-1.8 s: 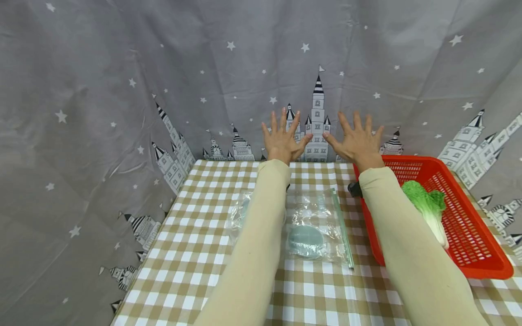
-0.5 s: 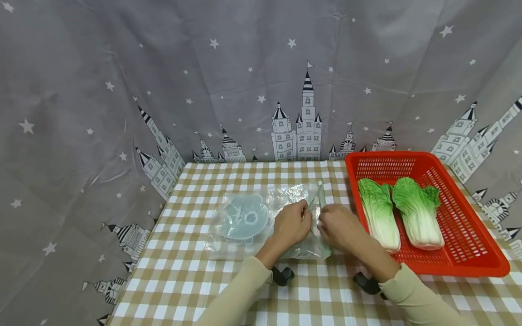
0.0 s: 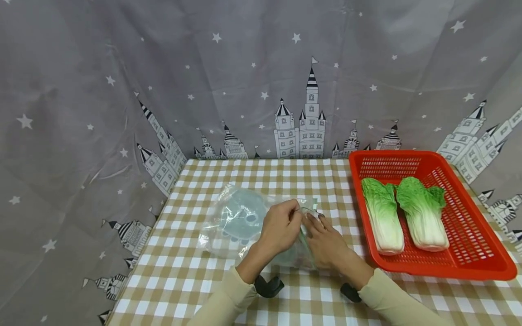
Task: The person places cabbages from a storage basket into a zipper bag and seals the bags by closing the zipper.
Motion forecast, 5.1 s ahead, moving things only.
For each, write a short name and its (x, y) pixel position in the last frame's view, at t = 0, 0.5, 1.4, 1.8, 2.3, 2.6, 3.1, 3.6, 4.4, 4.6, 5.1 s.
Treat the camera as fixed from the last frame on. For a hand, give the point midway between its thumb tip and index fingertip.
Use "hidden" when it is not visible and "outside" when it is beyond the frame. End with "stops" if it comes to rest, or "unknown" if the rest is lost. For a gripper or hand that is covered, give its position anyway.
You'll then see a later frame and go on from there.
clear zipper bag: (261, 226) (261, 228) (266, 228) (266, 229) (265, 230) (264, 229) (263, 227) (256, 224) (254, 220) (253, 217) (265, 217)
napa cabbage: (383, 216) (383, 216) (383, 216) (378, 214) (377, 211) (375, 195) (335, 187) (307, 202) (301, 210) (301, 215) (300, 202)
left hand: (288, 216) (288, 216) (288, 211) (289, 211) (288, 211) (288, 209) (289, 205) (281, 197) (269, 195) (268, 199) (266, 189)
right hand: (298, 243) (286, 232) (339, 203) (366, 210) (369, 203) (375, 190) (337, 186) (302, 212) (308, 215) (306, 219) (316, 210)

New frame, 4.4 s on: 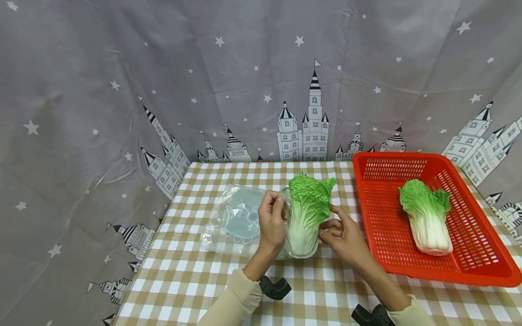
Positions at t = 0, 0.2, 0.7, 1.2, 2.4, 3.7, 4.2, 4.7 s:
clear zipper bag: (258, 224) (257, 221) (269, 221) (296, 203) (321, 181) (324, 202) stops
napa cabbage: (307, 216) (307, 221) (308, 210) (310, 167) (314, 162) (292, 225) (296, 225) (300, 224)
napa cabbage: (427, 217) (427, 217) (427, 217) (427, 217) (427, 217) hidden (425, 189) (409, 125)
left hand: (272, 199) (272, 202) (270, 193) (263, 163) (275, 141) (314, 159) (316, 164) (312, 162)
right hand: (312, 219) (310, 223) (320, 214) (342, 170) (350, 138) unknown

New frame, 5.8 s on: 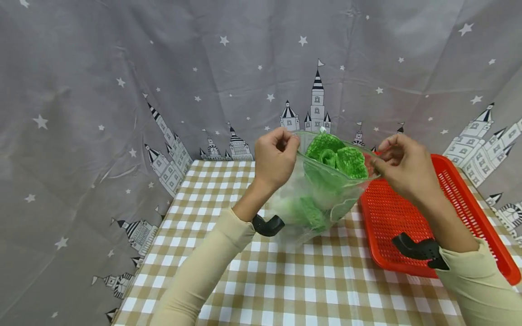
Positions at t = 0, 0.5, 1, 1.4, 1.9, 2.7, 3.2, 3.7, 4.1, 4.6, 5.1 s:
clear zipper bag: (320, 188) (327, 190) (330, 206) (331, 208) (335, 209) (334, 251) (332, 267) (336, 225) (339, 199) (331, 204) (332, 199)
napa cabbage: (299, 214) (327, 217) (326, 247) (319, 249) (318, 238) (309, 267) (313, 279) (328, 249) (338, 230) (337, 229) (335, 226)
napa cabbage: (333, 172) (324, 174) (329, 196) (330, 201) (340, 195) (352, 243) (345, 257) (334, 229) (326, 208) stops
left hand: (285, 145) (269, 153) (284, 159) (289, 164) (283, 146) (384, 214) (397, 239) unknown
right hand: (363, 159) (357, 141) (322, 221) (295, 246) (326, 245) (335, 294) (339, 300) unknown

